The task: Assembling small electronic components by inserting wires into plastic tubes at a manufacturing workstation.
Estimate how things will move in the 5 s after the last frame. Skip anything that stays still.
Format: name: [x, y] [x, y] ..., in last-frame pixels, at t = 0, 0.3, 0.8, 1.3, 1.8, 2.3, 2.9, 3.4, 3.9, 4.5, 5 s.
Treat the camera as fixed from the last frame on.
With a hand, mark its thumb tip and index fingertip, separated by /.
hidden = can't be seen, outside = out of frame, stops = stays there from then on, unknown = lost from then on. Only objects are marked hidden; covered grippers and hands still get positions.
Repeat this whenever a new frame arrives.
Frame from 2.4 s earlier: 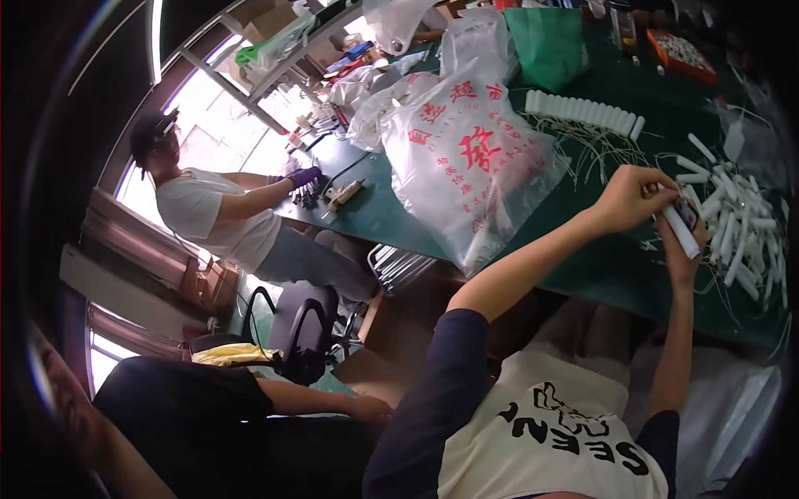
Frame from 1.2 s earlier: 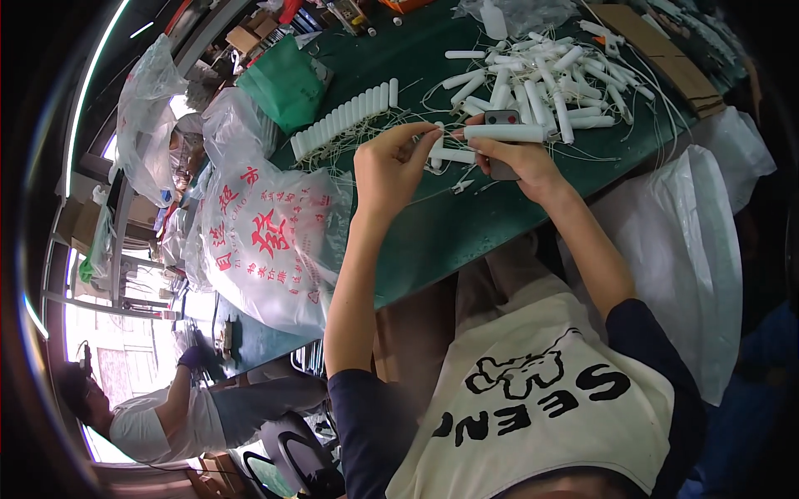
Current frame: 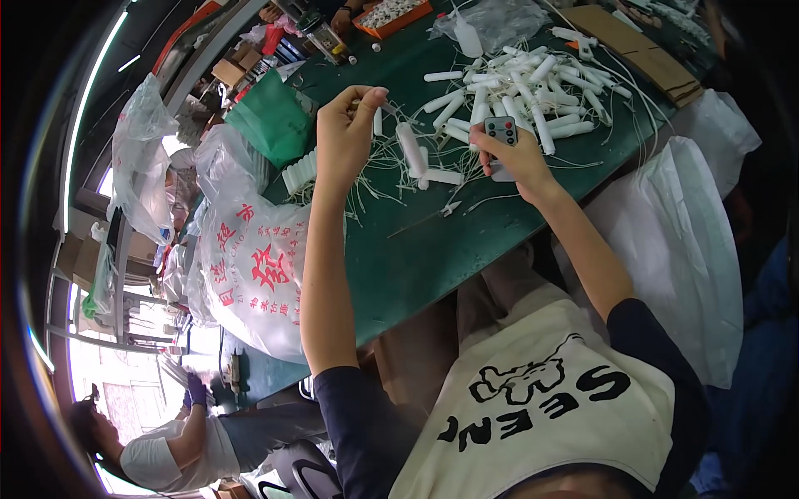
white plastic candle tube with string: [411, 150] [452, 136] [424, 137] [347, 125] [477, 159] [475, 193] [443, 351] [402, 345] [397, 397] [386, 428] [403, 405]
small grey remote control: [502, 145] [476, 118] [476, 138] [506, 150] [492, 193] [515, 233] [466, 331] [426, 331] [406, 372] [389, 405] [411, 382]
left hand: [382, 89]/[383, 102] [410, 89]/[406, 101] [386, 89]/[383, 101] [296, 65]/[317, 79] [413, 134]/[411, 137] [402, 229]/[400, 231] [366, 358]/[372, 329] [373, 339]/[387, 327] [364, 444]/[369, 439] [359, 477]/[345, 471] [364, 441]/[365, 429]
right hand: [473, 134]/[470, 134] [451, 125]/[448, 114] [448, 149]/[449, 136] [493, 153]/[495, 143] [492, 143]/[456, 150] [512, 187]/[480, 158] [463, 353]/[434, 340] [427, 351]/[403, 332] [409, 396]/[390, 391] [391, 421]/[379, 422] [409, 399]/[393, 396]

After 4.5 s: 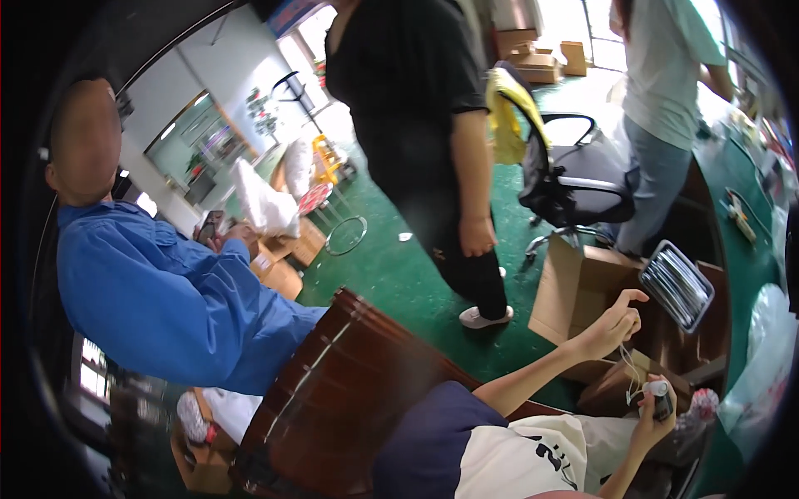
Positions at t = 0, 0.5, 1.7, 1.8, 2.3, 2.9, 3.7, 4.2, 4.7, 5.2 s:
white plastic candle tube with string: [655, 389] [654, 419] [657, 389] [659, 385] [668, 392] [659, 388] outside outside outside outside
small grey remote control: [663, 405] [655, 434] [658, 414] [660, 411] [666, 417] [657, 415] outside outside outside outside
small yellow battery: hidden hidden [661, 358] [665, 358] [678, 386] [665, 383] hidden hidden hidden hidden
left hand: [635, 311]/[645, 297] [666, 363]/[669, 370] [667, 342]/[666, 342] [672, 343]/[673, 342] [686, 379]/[697, 374] [687, 363]/[704, 365] [725, 438]/[737, 439] [745, 402]/[755, 410] unknown
right hand: [650, 390]/[658, 377] [648, 418]/[660, 406] [645, 397]/[666, 392] [648, 397]/[669, 391] [659, 401]/[679, 396] [650, 402]/[670, 395] outside outside outside outside

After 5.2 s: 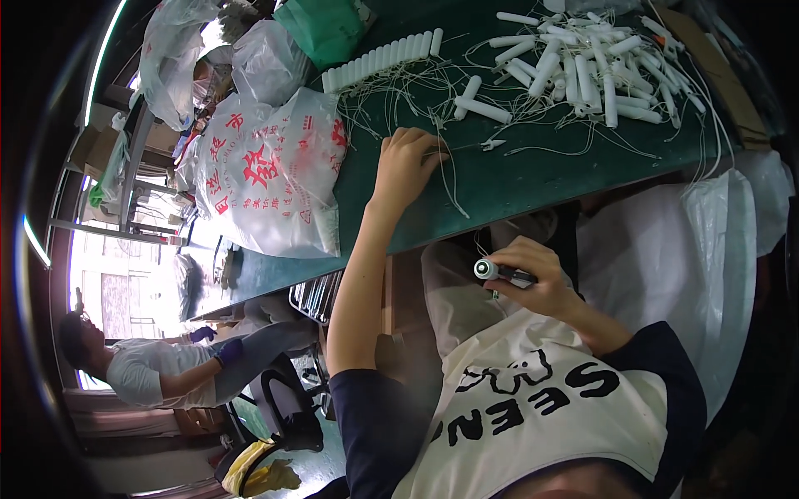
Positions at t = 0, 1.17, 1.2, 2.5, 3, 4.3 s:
white plastic candle tube with string: [487, 269] [453, 273] [453, 273] [447, 281] [395, 296] [405, 368]
small grey remote control: [517, 276] [486, 278] [486, 278] [480, 280] [494, 284] [421, 344]
white flame-shaped LED tip with long lead: [489, 145] [469, 242] [472, 246] [487, 265] [400, 267] [403, 340]
left hand: [441, 155]/[440, 145] [410, 268]/[413, 268] [419, 268]/[422, 269] [435, 279]/[452, 271] [367, 296]/[383, 282] [387, 385]/[395, 372]
right hand: [488, 284]/[491, 260] [461, 289]/[459, 265] [461, 289]/[459, 266] [458, 288]/[451, 268] [487, 261]/[476, 275] [420, 363]/[408, 356]

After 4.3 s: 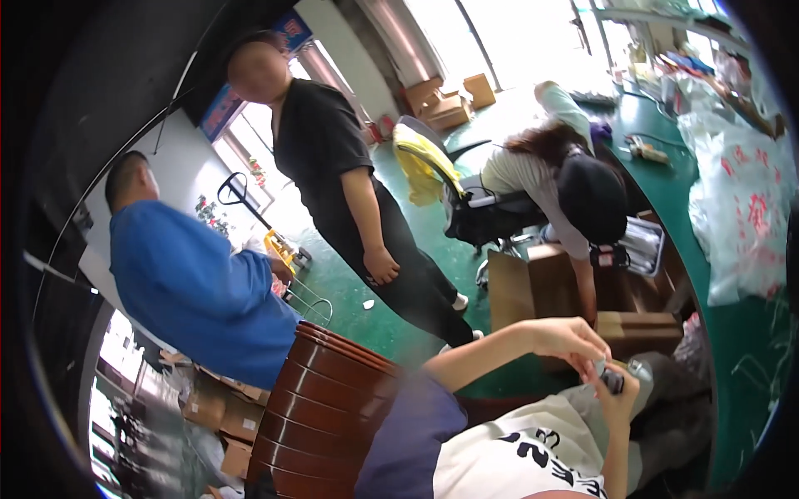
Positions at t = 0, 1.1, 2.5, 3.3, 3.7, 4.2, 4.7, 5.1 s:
white plastic candle tube with string: [601, 368] [619, 363] [646, 368] [652, 398] [689, 396] [715, 394] [739, 412] [742, 423]
small grey remote control: [613, 380] [630, 383] [661, 377] [664, 414] [696, 422] [716, 421] [735, 432] [732, 447]
white flame-shaped LED tip with long lead: [634, 369] hidden [675, 362] [676, 408] [709, 419] [727, 419] [769, 340] [752, 322]
left hand: [600, 356]/[606, 362] [274, 440]/[273, 461] [327, 147]/[272, 134] [623, 361]/[631, 352] [716, 395]/[720, 402] [730, 403]/[731, 404] [767, 334]/[769, 329] [753, 320]/[755, 306]
right hand: [593, 378]/[602, 367] [615, 379]/[622, 367] [629, 367]/[637, 357] [649, 399]/[660, 389] [683, 407]/[701, 395] [705, 404]/[719, 397] [731, 406]/[744, 397] [731, 420]/[744, 415]

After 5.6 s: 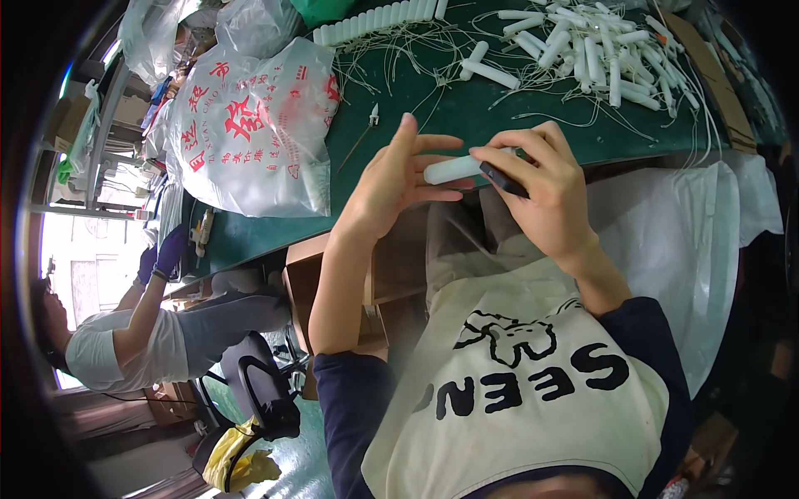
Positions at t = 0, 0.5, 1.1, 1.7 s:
white plastic candle tube with string: [454, 168] [474, 152] [495, 108] [355, 6]
small grey remote control: [504, 180] [520, 163] [547, 132] [574, 124]
small yellow battery: hidden [436, 169] [428, 125] [328, 7]
left hand: [406, 112]/[461, 148] [433, 123]/[456, 158] [416, 107]/[443, 124] outside/[351, 16]
right hand: [495, 174]/[483, 152] [513, 152]/[500, 134] [519, 125]/[527, 103] [552, 110]/[549, 98]

